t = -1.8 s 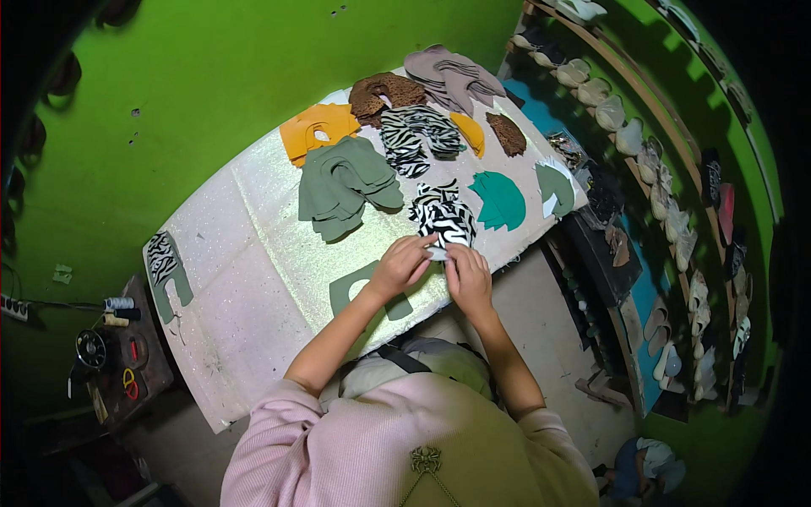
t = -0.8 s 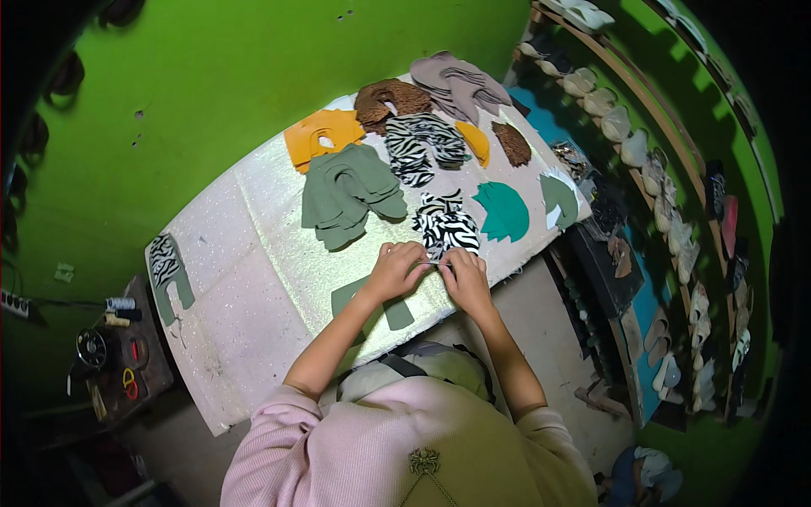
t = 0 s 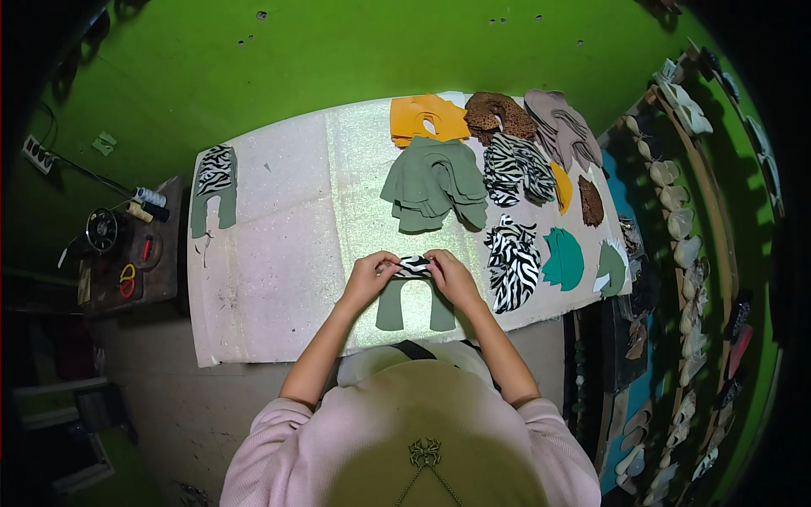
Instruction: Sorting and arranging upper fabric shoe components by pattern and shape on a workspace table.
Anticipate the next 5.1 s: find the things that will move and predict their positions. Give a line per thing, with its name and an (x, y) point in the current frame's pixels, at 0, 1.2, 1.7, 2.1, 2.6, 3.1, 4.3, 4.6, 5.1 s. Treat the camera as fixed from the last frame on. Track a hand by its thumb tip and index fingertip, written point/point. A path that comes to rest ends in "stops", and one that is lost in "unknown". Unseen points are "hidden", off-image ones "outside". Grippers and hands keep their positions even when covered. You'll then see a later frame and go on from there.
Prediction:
left hand: (398, 269)/(397, 262) (396, 273)/(400, 264) (394, 273)/(398, 264) (394, 274)/(399, 264) (390, 277)/(404, 273) (391, 276)/(405, 272) (392, 290)/(395, 271) (390, 291)/(390, 270) (404, 289)/(405, 267)
right hand: (429, 266)/(428, 256) (431, 269)/(425, 263) (431, 269)/(425, 263) (431, 270)/(424, 264) (429, 275)/(413, 274) stops

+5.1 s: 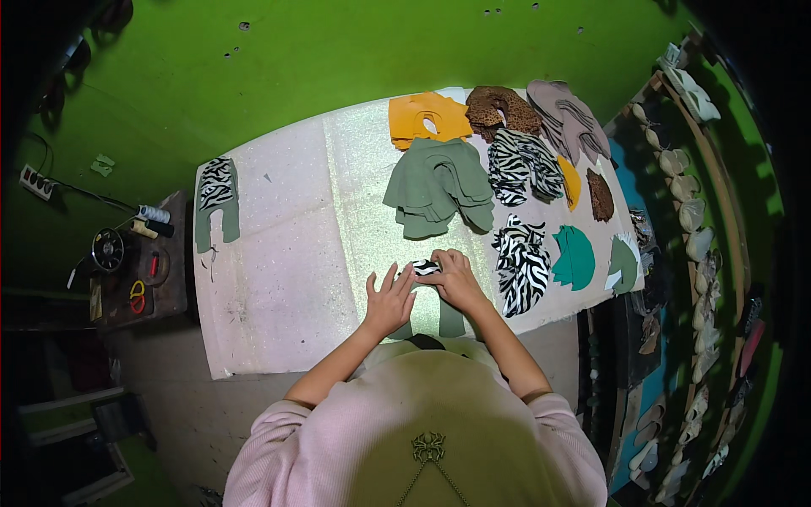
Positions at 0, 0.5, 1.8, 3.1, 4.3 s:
left hand: (413, 294)/(412, 273) (411, 295)/(411, 272) (404, 294)/(407, 269) (408, 291)/(419, 267) (382, 337)/(402, 320)
right hand: (434, 280)/(418, 280) (463, 278)/(444, 276) (439, 291)/(434, 267) (416, 297)/(418, 262) unknown

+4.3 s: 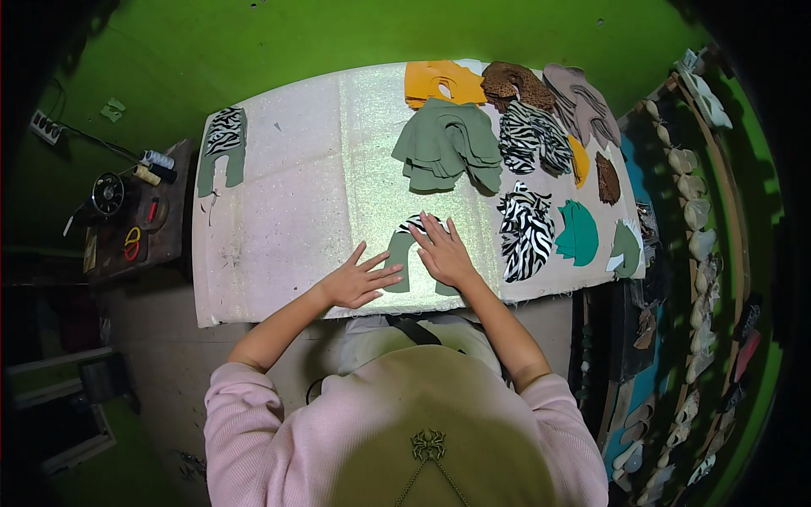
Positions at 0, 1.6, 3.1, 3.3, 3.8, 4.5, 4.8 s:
zebra-print toe cap piece: hidden (424, 224) (244, 230) (232, 224) (225, 186) (233, 148) (229, 151)
green U-shaped fabric upper: (407, 241) (423, 238) (258, 243) (244, 236) (233, 198) (240, 160) (235, 162)
left hand: (377, 293)/(400, 277) (403, 232)/(393, 235) (243, 245)/(244, 244) (230, 236)/(231, 236) (221, 195)/(222, 198) (230, 158)/(229, 162) (227, 161)/(225, 165)

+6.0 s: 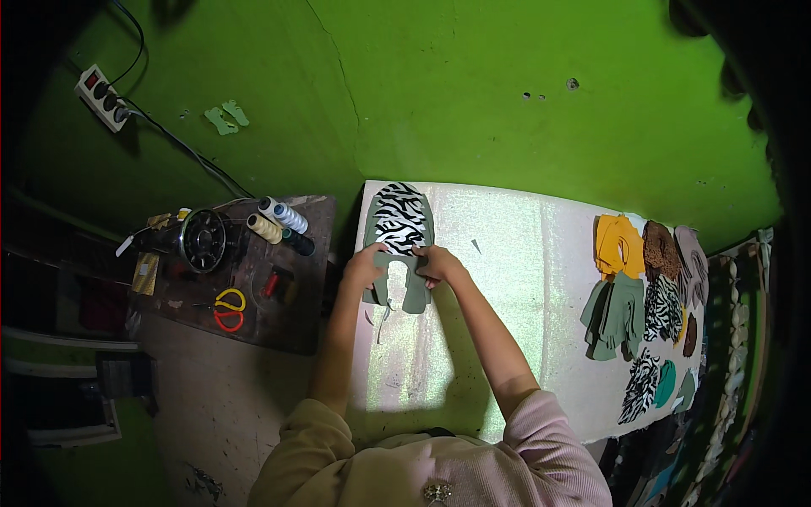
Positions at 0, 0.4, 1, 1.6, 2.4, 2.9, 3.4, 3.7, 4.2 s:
green U-shaped fabric upper: hidden hidden hidden hidden (606, 278) (619, 280) (570, 370) stops
left hand: (382, 270)/(385, 248) (365, 297)/(381, 249) (448, 352)/(450, 328) (557, 376)/(556, 371) (600, 326)/(599, 308) (610, 316)/(611, 310) (558, 417)/(566, 411) (553, 424)/(562, 412) (547, 425)/(561, 417)
right hand: (418, 272)/(411, 251) (417, 301)/(410, 245) (467, 343)/(471, 319) (573, 381)/(575, 374) (619, 327)/(624, 315) (648, 316)/(646, 314) (590, 413)/(591, 407) (573, 423)/(572, 417) (575, 424)/(576, 419)

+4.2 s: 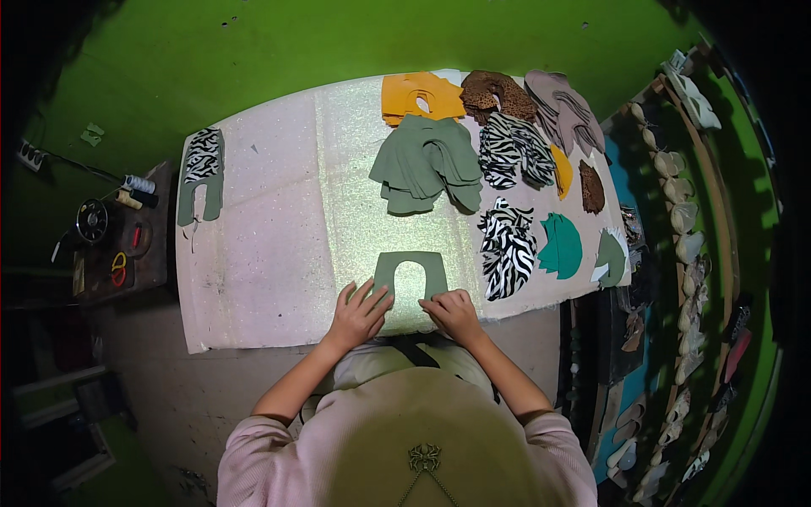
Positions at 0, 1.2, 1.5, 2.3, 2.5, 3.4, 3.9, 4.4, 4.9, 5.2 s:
zebra-print toe cap piece: hidden hidden (499, 252) (510, 254) (510, 254) (453, 247) (409, 248) stops
left hand: (382, 312)/(392, 298) (444, 279)/(449, 255) (482, 262)/(492, 243) (494, 249)/(493, 232) (491, 247)/(491, 233) (428, 248)/(423, 243) (384, 256)/(379, 254) (383, 254)/(378, 253) (382, 255)/(377, 253) (396, 272)/(398, 259)
right hand: (429, 311)/(422, 302) (456, 275)/(455, 257) (501, 277)/(499, 262) (506, 272)/(527, 258) (505, 269)/(531, 258) (471, 253)/(477, 249) (428, 247)/(431, 243) (426, 245)/(428, 239) stops

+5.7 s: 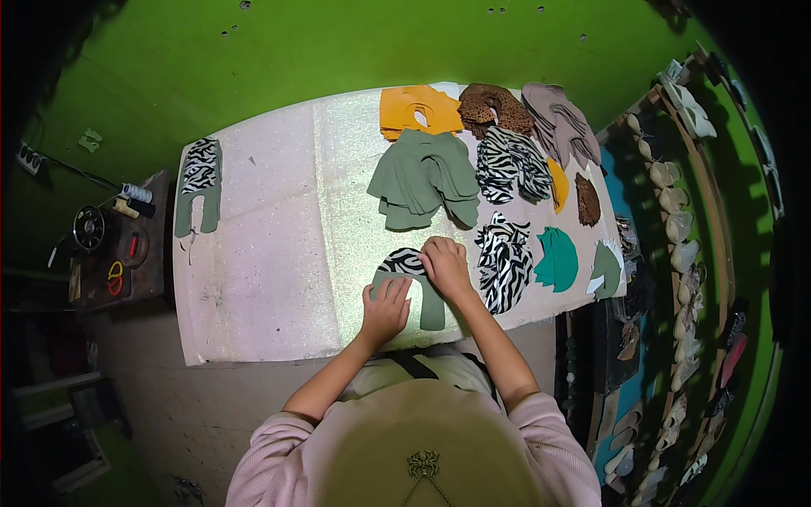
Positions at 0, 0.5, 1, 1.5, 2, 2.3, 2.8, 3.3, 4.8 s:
right hand: (421, 257)/(424, 252) (420, 255)/(423, 251) (420, 255)/(423, 250) (418, 256)/(422, 249) (410, 293)/(409, 270) (413, 294)/(413, 269) (419, 293)/(420, 275) (419, 293)/(421, 277) (426, 278)/(430, 263)

